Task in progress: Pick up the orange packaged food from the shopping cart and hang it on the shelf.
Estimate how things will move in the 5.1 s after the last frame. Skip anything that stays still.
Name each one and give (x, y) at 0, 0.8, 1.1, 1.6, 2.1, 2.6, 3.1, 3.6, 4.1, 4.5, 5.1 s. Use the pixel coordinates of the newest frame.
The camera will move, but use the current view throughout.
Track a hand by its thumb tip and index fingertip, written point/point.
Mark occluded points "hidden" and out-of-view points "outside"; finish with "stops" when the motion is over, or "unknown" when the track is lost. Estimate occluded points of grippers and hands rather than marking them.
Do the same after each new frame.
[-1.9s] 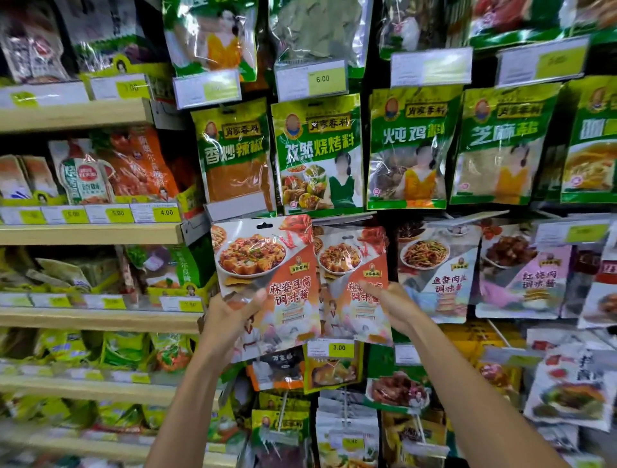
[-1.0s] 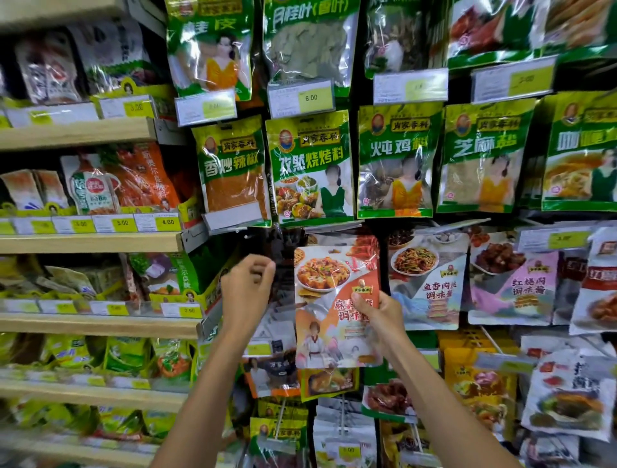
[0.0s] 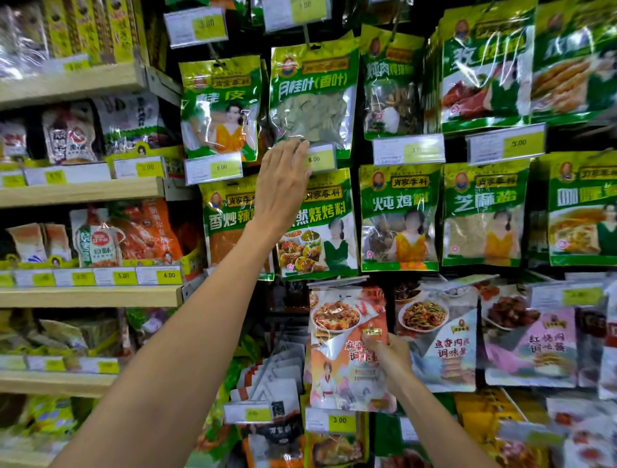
left hand: (307, 168)/(299, 142) (304, 165)/(302, 139) (380, 242)/(377, 228) outside outside outside outside outside outside outside outside
right hand: (363, 338)/(364, 340) (373, 350)/(380, 342) (444, 370)/(439, 361) outside unknown

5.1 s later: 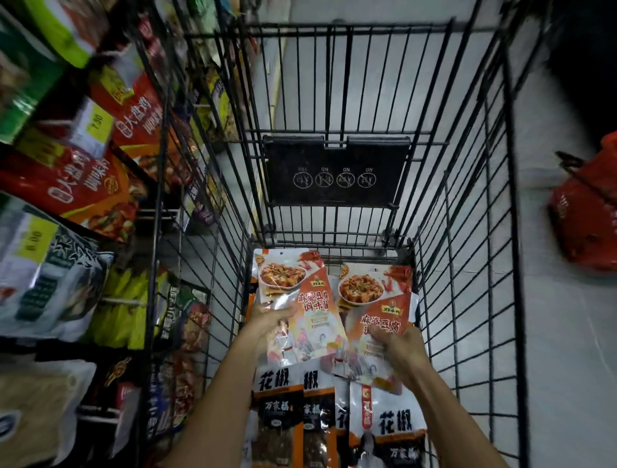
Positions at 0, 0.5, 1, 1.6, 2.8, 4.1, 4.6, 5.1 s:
orange mapo tofu sauce packet: (373, 323) (421, 377) hidden hidden hidden hidden hidden hidden
orange mapo tofu sauce packet: (301, 306) (228, 380) hidden hidden hidden hidden hidden hidden
left hand: (303, 309)/(275, 301) (215, 369)/(204, 381) unknown
right hand: (371, 329)/(373, 328) (395, 348)/(404, 356) unknown

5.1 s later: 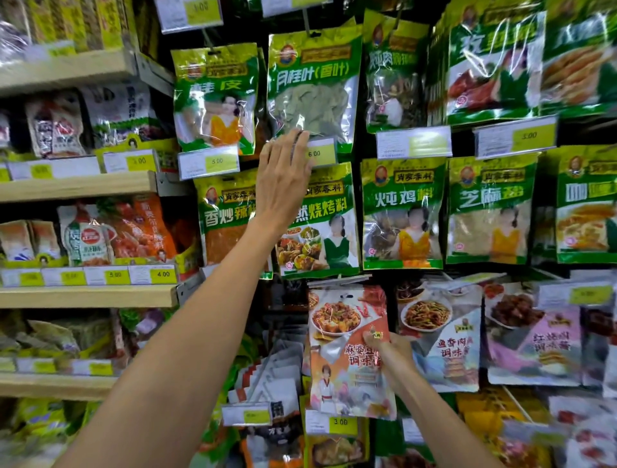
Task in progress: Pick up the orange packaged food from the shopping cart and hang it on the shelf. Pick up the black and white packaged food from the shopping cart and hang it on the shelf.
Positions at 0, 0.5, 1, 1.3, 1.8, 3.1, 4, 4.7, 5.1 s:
left hand: (307, 158)/(300, 135) (311, 160)/(301, 133) (353, 267)/(349, 251) (514, 459)/(512, 449) outside outside outside outside outside
right hand: (361, 336)/(363, 337) (363, 327)/(368, 337) (419, 369)/(418, 356) outside unknown

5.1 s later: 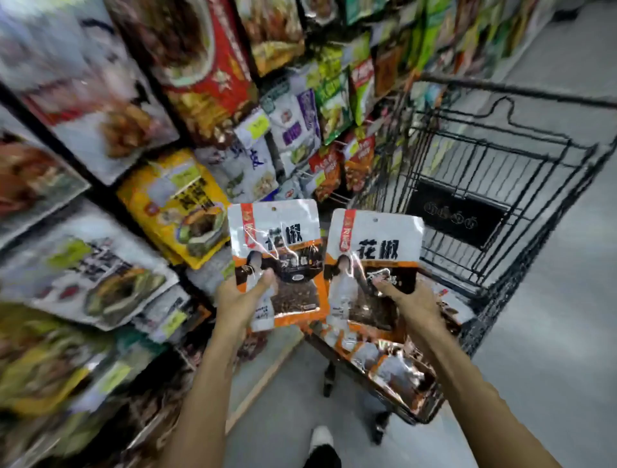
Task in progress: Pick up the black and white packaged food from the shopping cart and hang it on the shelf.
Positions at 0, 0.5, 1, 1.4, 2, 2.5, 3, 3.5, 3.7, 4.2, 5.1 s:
black and white peppercorn packet: (372, 272) outside hidden hidden hidden hidden hidden hidden hidden hidden hidden
left hand: (270, 268)/(255, 267) outside unknown
right hand: (373, 280)/(380, 282) outside/(37, 370) unknown

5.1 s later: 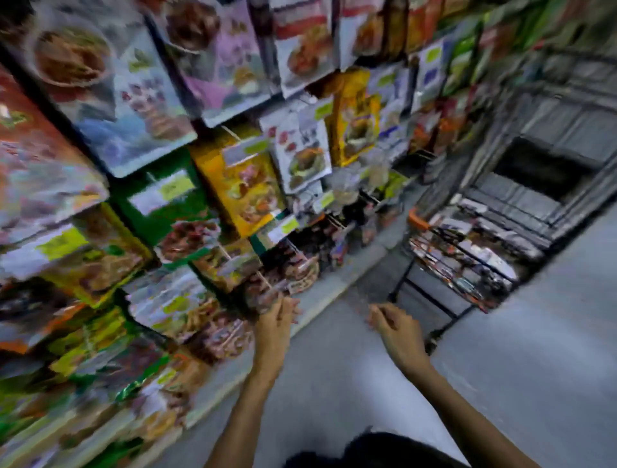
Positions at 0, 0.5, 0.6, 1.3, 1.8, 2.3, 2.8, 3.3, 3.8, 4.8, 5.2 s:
black and white peppercorn packet: hidden (486, 274) (486, 274) (486, 274) (482, 279) (473, 277) (474, 267) (503, 213) (483, 145) (44, 325) outside
black and white peppercorn packet: hidden (456, 261) (456, 261) (456, 261) (456, 259) (452, 249) (446, 242) (452, 199) (411, 145) outside outside
left hand: (285, 302)/(300, 309) (406, 269)/(408, 275) (417, 252)/(422, 259) (465, 218)/(462, 222) (452, 256)/(445, 256) (446, 240)/(443, 242) (452, 241)/(441, 237) (456, 197)/(445, 198) (417, 146)/(394, 154) outside outside
right hand: (373, 311)/(369, 326) (489, 307)/(479, 310) (501, 292)/(491, 295) (510, 256)/(508, 257) (482, 278)/(497, 293) (469, 276)/(489, 296) (472, 266)/(478, 277) (502, 219)/(506, 219) (490, 154)/(489, 151) (55, 347)/(66, 315) outside

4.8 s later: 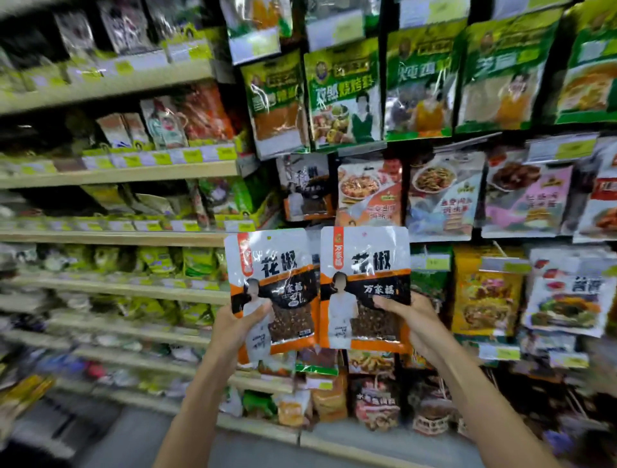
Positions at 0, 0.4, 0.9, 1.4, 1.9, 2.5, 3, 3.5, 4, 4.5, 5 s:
black and white peppercorn packet: (365, 289) (316, 236) (295, 201) (298, 201) (299, 202) (299, 199) (303, 192) hidden hidden hidden hidden
black and white peppercorn packet: (273, 293) (236, 250) (224, 225) (226, 215) (226, 215) (229, 212) (245, 213) (276, 206) (287, 196) (291, 194) (302, 188)
left hand: (272, 302)/(260, 290) (236, 258)/(228, 254) (223, 235)/(219, 233) (227, 227)/(224, 221) (229, 227)/(225, 219) (230, 224)/(229, 220) (245, 227)/(243, 221) (233, 180)/(231, 175) (230, 165)/(228, 157) stops
right hand: (370, 300)/(370, 292) (325, 234)/(324, 231) (304, 197)/(301, 199) (304, 196)/(307, 195) (304, 199)/(307, 201) (304, 195)/(307, 193) (310, 206)/(318, 205) (292, 205)/(295, 207) (303, 195)/(303, 196) (307, 191)/(306, 194) (315, 187)/(329, 188)

